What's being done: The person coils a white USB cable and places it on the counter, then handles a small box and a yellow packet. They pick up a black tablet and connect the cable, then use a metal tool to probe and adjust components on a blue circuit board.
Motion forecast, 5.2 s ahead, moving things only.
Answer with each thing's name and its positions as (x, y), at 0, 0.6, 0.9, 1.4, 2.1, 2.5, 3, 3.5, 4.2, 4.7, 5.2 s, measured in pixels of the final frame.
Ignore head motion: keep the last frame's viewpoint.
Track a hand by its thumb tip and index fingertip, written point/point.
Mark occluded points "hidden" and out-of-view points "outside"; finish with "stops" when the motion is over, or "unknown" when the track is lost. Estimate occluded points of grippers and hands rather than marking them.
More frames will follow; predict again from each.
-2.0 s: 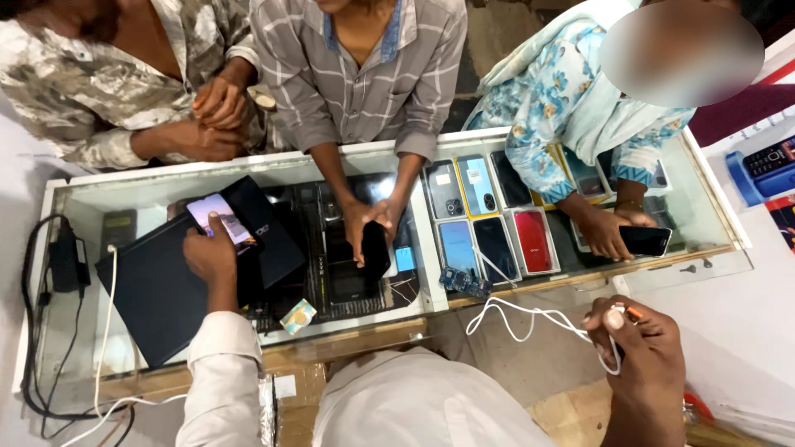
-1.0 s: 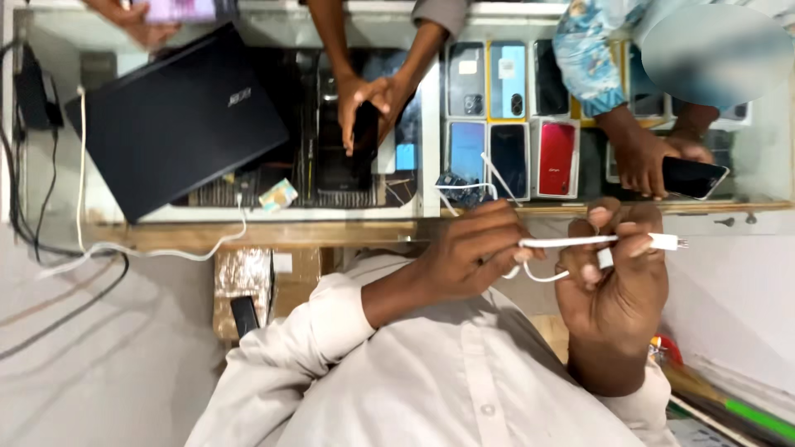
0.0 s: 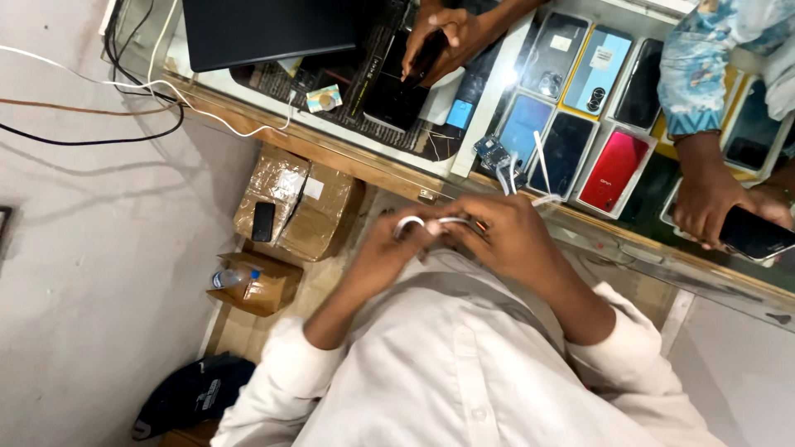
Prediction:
white USB cable: (437, 222) (443, 184) (451, 180) (443, 197) (488, 244) (467, 232) (368, 186) (394, 198) (420, 229) (393, 223) (393, 193)
left hand: (433, 226)/(443, 218) (428, 147)/(446, 162) (471, 168)/(464, 163) (449, 173)/(475, 160) (451, 253)/(443, 235) (444, 269)/(435, 268) (345, 155)/(358, 142) (391, 173)/(404, 158) (433, 207)/(439, 221) (387, 232)/(401, 203) (381, 171)/(391, 165)
right hand: (444, 231)/(442, 216) (454, 226)/(467, 193) (480, 238)/(485, 229) (469, 200)/(474, 195) (680, 143)/(647, 156) (688, 79)/(667, 104) (507, 196)/(503, 188) (422, 270)/(411, 257) (458, 234)/(436, 225) (453, 217)/(448, 204) (491, 196)/(492, 180)

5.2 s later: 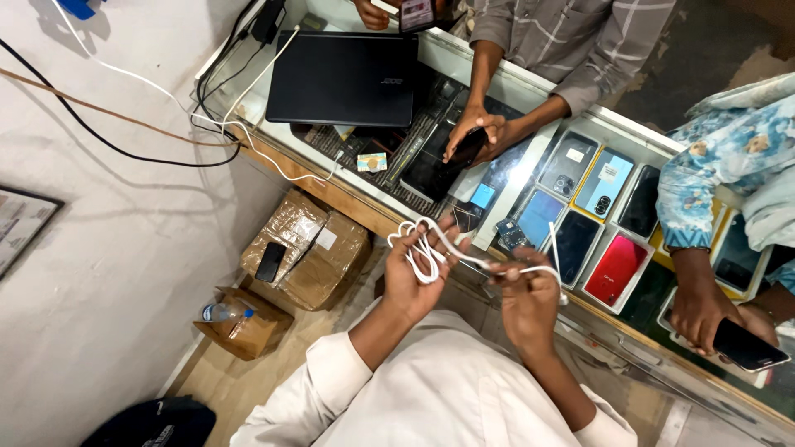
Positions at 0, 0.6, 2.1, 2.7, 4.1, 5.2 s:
white USB cable: (425, 251) (469, 280) (430, 285) (403, 296) (376, 242) (524, 307)
left hand: (418, 230)/(428, 226) (481, 306)/(486, 289) (443, 308)/(443, 295) (417, 313)/(406, 320) (386, 246)/(381, 266) (525, 303)/(495, 317)
right hand: (512, 269)/(514, 254) (480, 288)/(480, 278) (427, 270)/(428, 258) (399, 264)/(412, 278) (440, 222)/(442, 221) (534, 313)/(510, 299)

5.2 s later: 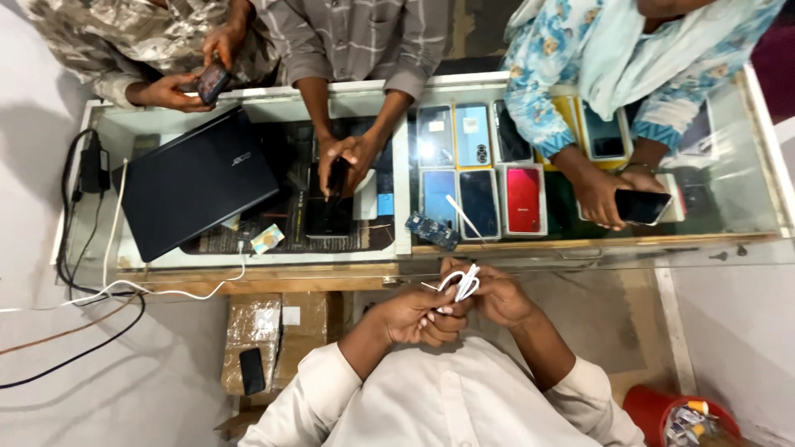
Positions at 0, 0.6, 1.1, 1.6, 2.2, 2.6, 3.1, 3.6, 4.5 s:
white USB cable: (460, 287) (508, 298) (498, 308) (500, 295) (513, 306) (500, 308) (488, 320) (492, 305) (498, 266)
left hand: (455, 285)/(440, 312) (502, 306)/(504, 317) (488, 299)/(489, 329) (496, 299)/(495, 317) (515, 310)/(510, 331) (502, 313)/(486, 339) (493, 310)/(489, 343) (495, 304)/(488, 318) (496, 266)/(503, 263)
right hand: (471, 285)/(449, 284) (518, 306)/(496, 298) (510, 313)/(496, 310) (511, 305)/(487, 285) (513, 320)/(503, 296) (501, 320)/(498, 311) (494, 324)/(492, 313) (495, 306)/(489, 305) (509, 265)/(506, 269)

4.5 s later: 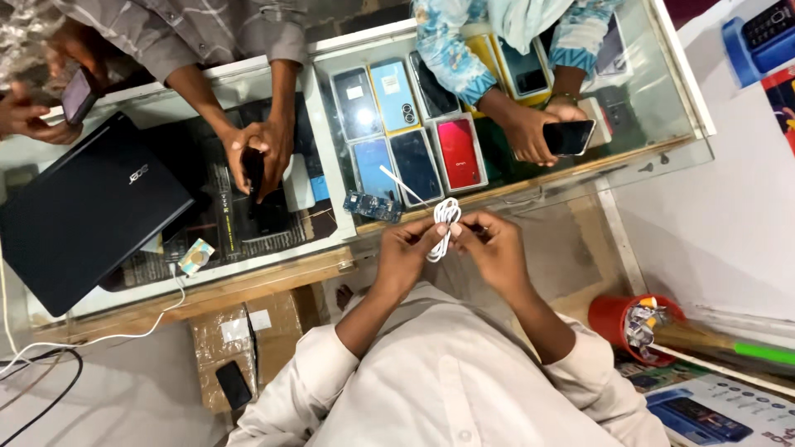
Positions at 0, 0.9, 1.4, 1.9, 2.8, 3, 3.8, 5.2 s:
white USB cable: (443, 228) (391, 194) (385, 208) (402, 232) (411, 285) (430, 285) (395, 262) (362, 261)
left hand: (442, 229)/(449, 224) (390, 191)/(407, 190) (392, 206)/(399, 205) (404, 248)/(403, 227) (391, 283)/(406, 275) (409, 287)/(436, 291) (387, 284)/(379, 270) (230, 268)/(219, 261)
right hand: (454, 226)/(452, 230) (411, 203)/(401, 187) (402, 208)/(402, 201) (415, 232)/(416, 237) (425, 262)/(419, 261) (445, 263)/(441, 268) (402, 255)/(384, 251) (351, 260)/(351, 252)

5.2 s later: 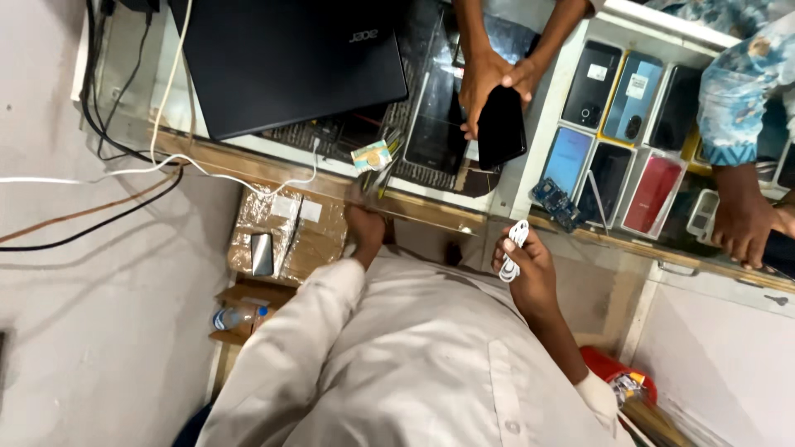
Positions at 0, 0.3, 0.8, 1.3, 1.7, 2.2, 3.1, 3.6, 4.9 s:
white USB cable: (514, 250) (520, 236) (581, 245) (673, 275) (618, 299) (618, 270) (723, 253) outside (757, 277)
black and yellow cable box: (370, 184) (365, 248) (515, 257) (609, 240) (632, 241) (608, 271) (682, 280) (716, 297) (746, 315)
left hand: (376, 178)/(366, 163) (346, 258)/(343, 241) (467, 257)/(466, 230) (567, 211)/(556, 204) (622, 210)/(619, 189) (619, 300)/(641, 235) (711, 247)/(681, 255) (698, 247)/(705, 232) (734, 277)/(728, 257)
right hand: (506, 243)/(505, 234) (491, 242)/(508, 243) (549, 260)/(551, 241) (632, 267)/(643, 258) (597, 287)/(611, 276) (599, 281)/(602, 263) (694, 247)/(693, 238) outside (756, 283)/(786, 253)

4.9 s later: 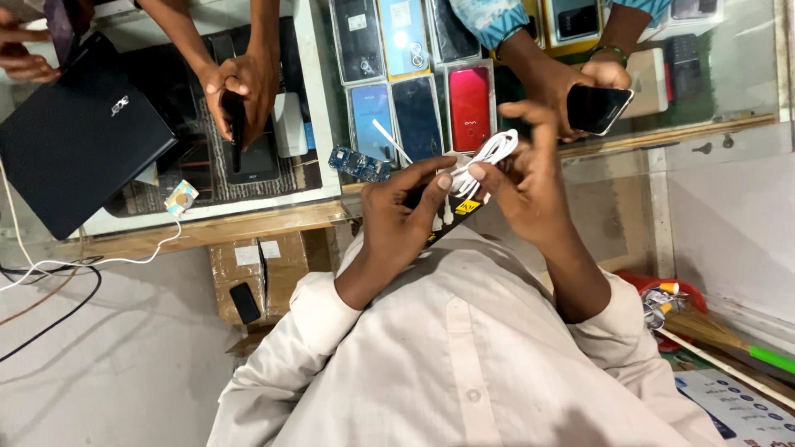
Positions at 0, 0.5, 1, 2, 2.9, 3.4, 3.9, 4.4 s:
white USB cable: (484, 163) (467, 151) hidden hidden hidden hidden hidden hidden
black and yellow cable box: (451, 211) (449, 201) (409, 205) (313, 244) (94, 167) (12, 128) stops
small yellow and green packet: (180, 197) (180, 197) (180, 197) (180, 197) (180, 197) (180, 197) (200, 200) (226, 195)
left hand: (448, 174)/(449, 155) (443, 151)/(447, 136) (404, 151)/(407, 138) (306, 198)/(311, 187) (201, 254)/(185, 248) (201, 208)/(170, 192) (217, 209)/(199, 194) (230, 210)/(215, 202)
right hand: (479, 170)/(504, 124) (450, 151)/(470, 145) (415, 170)/(428, 162) (338, 185)/(336, 178) (166, 160)/(138, 146) (167, 187)/(138, 174) (210, 203)/(202, 198) (251, 193)/(258, 192)

